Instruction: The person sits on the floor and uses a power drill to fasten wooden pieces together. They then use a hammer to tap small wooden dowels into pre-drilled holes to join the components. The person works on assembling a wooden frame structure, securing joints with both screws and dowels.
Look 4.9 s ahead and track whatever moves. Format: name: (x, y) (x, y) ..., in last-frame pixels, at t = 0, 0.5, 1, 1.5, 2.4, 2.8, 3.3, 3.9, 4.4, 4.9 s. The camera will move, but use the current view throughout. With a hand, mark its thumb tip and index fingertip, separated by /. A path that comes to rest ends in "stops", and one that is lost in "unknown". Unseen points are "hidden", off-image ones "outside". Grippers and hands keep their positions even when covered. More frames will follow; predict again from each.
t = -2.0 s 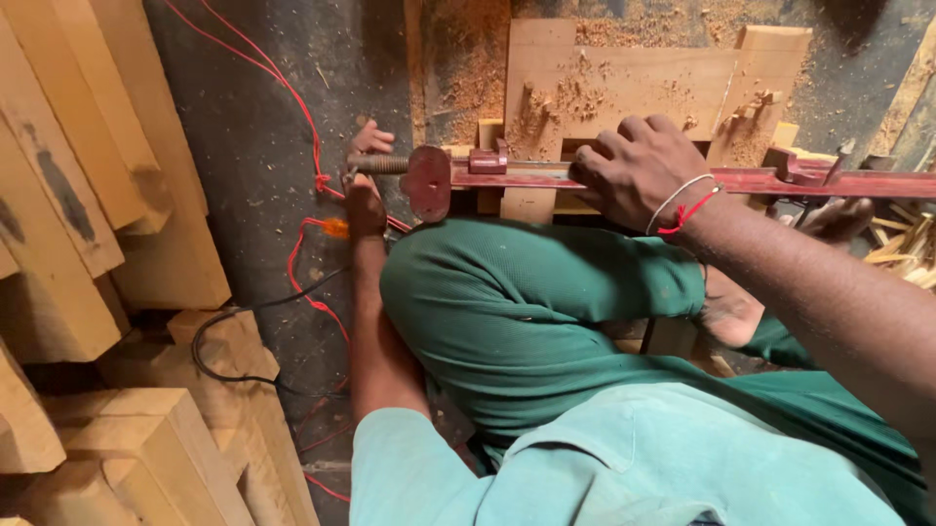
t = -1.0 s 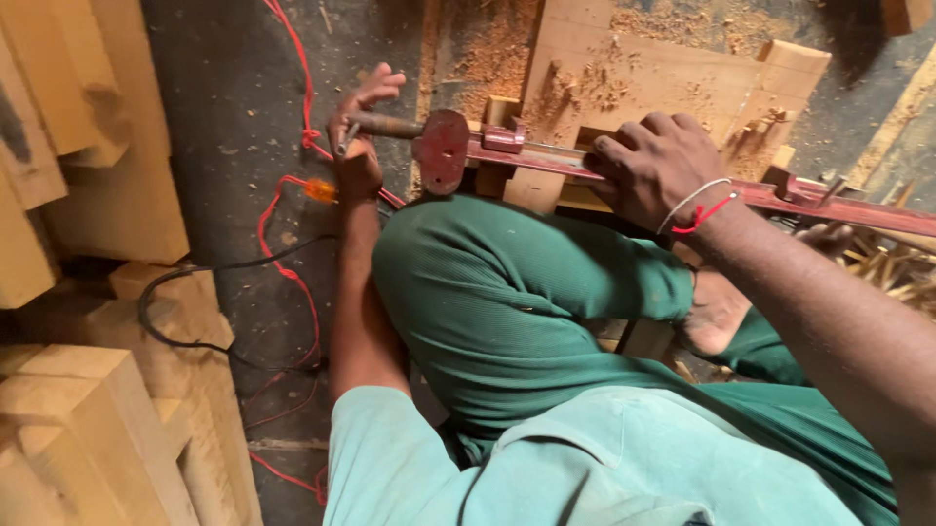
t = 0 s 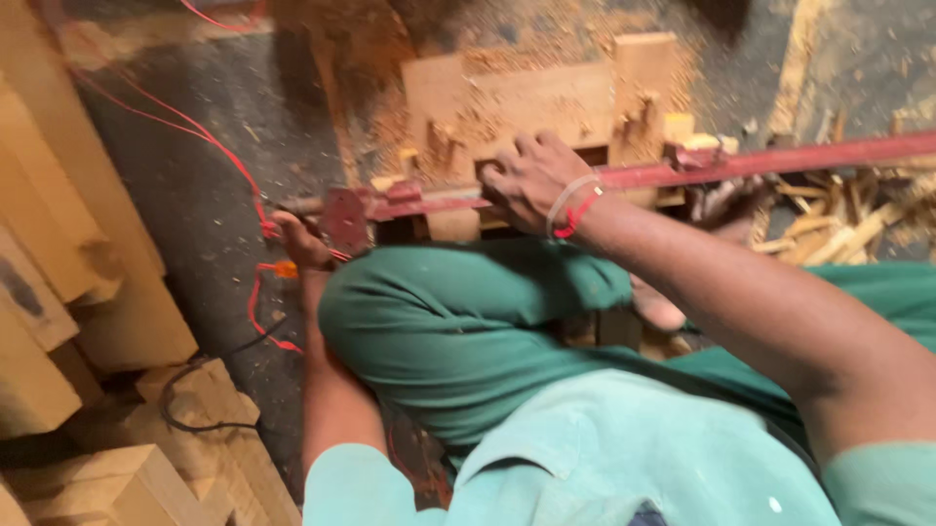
long red bar clamp: (680, 171) (659, 172) (653, 166) (668, 174) (662, 161) (657, 156) (662, 145) (661, 152) outside outside
left hand: (256, 188)/(304, 185) (256, 199)/(323, 184) (281, 237)/(300, 264) (207, 216)/(219, 213) (271, 96)/(283, 113) (250, 211)/(276, 226) (357, 131)/(288, 101) (345, 164)/(328, 168) (272, 32)/(250, 47) outside/(234, 15)
right hand: (491, 209)/(499, 181) (475, 210)/(484, 186) (468, 203)/(481, 181) (479, 202)/(482, 190) (464, 199)/(483, 176) (465, 197)/(483, 169) (836, 106)/(848, 13) (880, 139)/(868, 122) outside outside

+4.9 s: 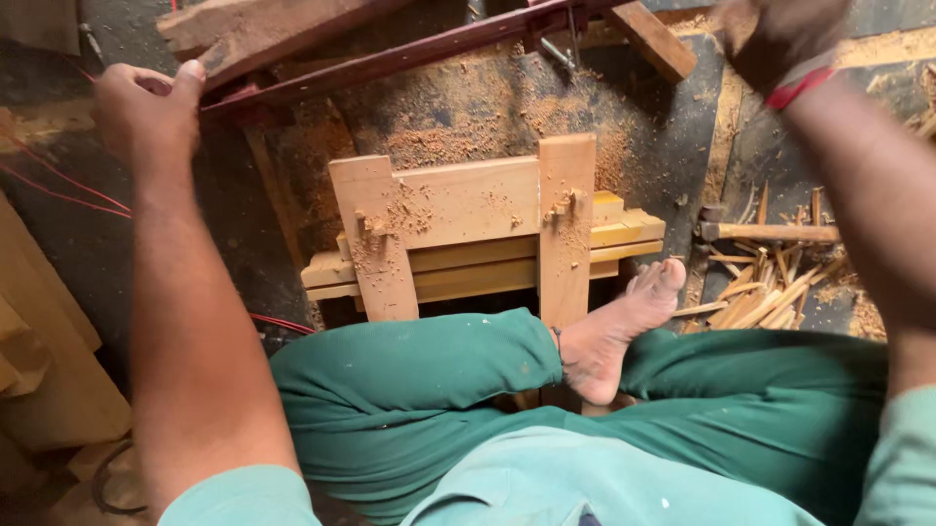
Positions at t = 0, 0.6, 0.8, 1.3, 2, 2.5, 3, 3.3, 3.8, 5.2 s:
long red bar clamp: (519, 22) (533, 33) (529, 62) (705, 160) stops
wooden frame with dowels: (465, 207) (465, 207) (465, 207) (465, 207) (465, 207) (460, 331) (480, 424) stops
blue-headed hammer: (643, 32) (688, 57) (782, 93) (772, 132) (717, 184) stops
yellow cloth: hidden hidden hidden hidden hidden (492, 461) (492, 461) (501, 460) outside hidden
left hand: (197, 60)/(167, 80) (206, 43)/(163, 58) (186, 87)/(115, 62) (347, 389)/(327, 388) (408, 409)/(375, 416) (451, 396)/(408, 403) (422, 355)/(379, 400) (485, 403)/(452, 420) outside (571, 348)/(539, 347)
right hand: (701, 19)/(745, 4) (726, 91)/(754, 75) (805, 129)/(844, 120) (824, 175)/(814, 139) (598, 203)/(558, 131) (650, 217)/(631, 98) (602, 153)/(562, 22) (582, 138)/(525, 27) (577, 151)/(512, 38) outside

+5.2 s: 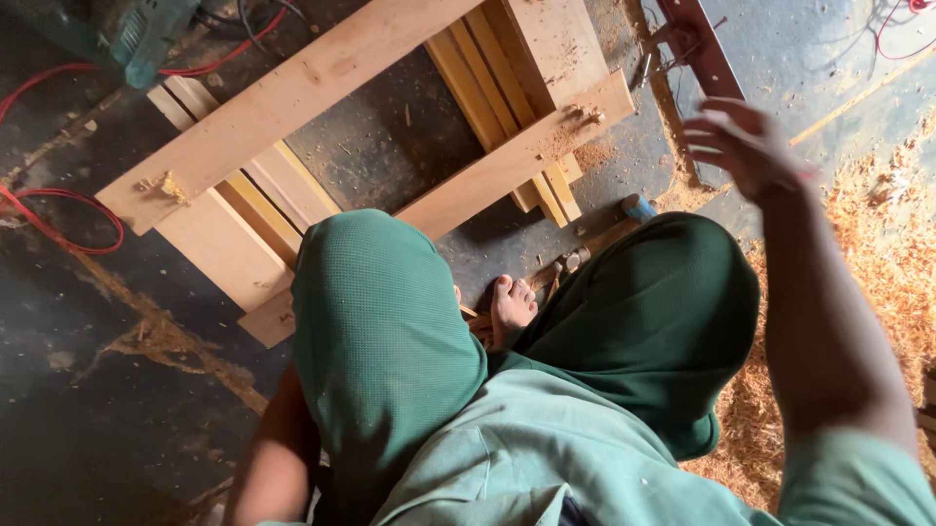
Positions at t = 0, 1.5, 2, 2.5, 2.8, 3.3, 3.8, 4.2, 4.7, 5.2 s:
wooden frame with dowels: (380, 139) (385, 167) (387, 156) (371, 152) (362, 165) (376, 154) (376, 161) (384, 149) (377, 143) (376, 150)
blue-headed hammer: (611, 234) (611, 234) (611, 234) (611, 234) (611, 234) (611, 234) (611, 234) (657, 221) (752, 151) outside
left hand: (359, 284)/(335, 260) (227, 213)/(197, 161) (262, 169)/(227, 101) (412, 241)/(388, 165) (453, 254)/(431, 186) (490, 182)/(454, 165) (493, 168)/(457, 167) (427, 106)/(351, 49) (409, 146)/(331, 87) (414, 192)/(340, 117)

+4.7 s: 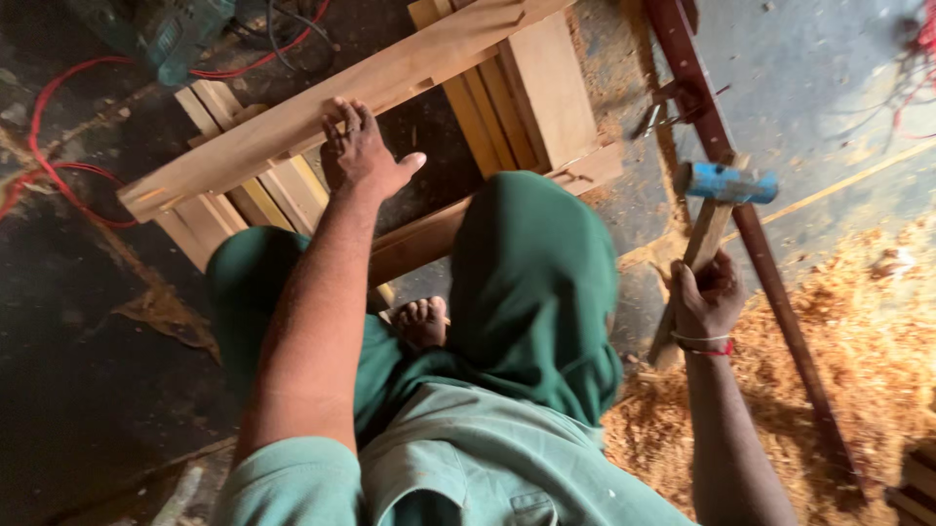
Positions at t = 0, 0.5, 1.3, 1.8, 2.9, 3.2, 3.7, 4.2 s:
blue-headed hammer: (708, 231) (596, 40) (548, 38) (539, 23) (609, 1) (606, 18) (617, 11) outside
left hand: (419, 159)/(353, 95) (417, 204)/(356, 125) (420, 204)/(360, 125) (413, 213)/(361, 127) (417, 212)/(363, 118) (413, 215)/(359, 124) (373, 64)/(337, 69) (370, 78)/(350, 96)
right hand: (682, 259)/(694, 255) (612, 165)/(634, 122) (588, 144)/(594, 101) (580, 139)/(590, 94) (631, 144)/(658, 108) (615, 137)/(609, 130) (630, 136)/(657, 110) (598, 147)/(610, 118)

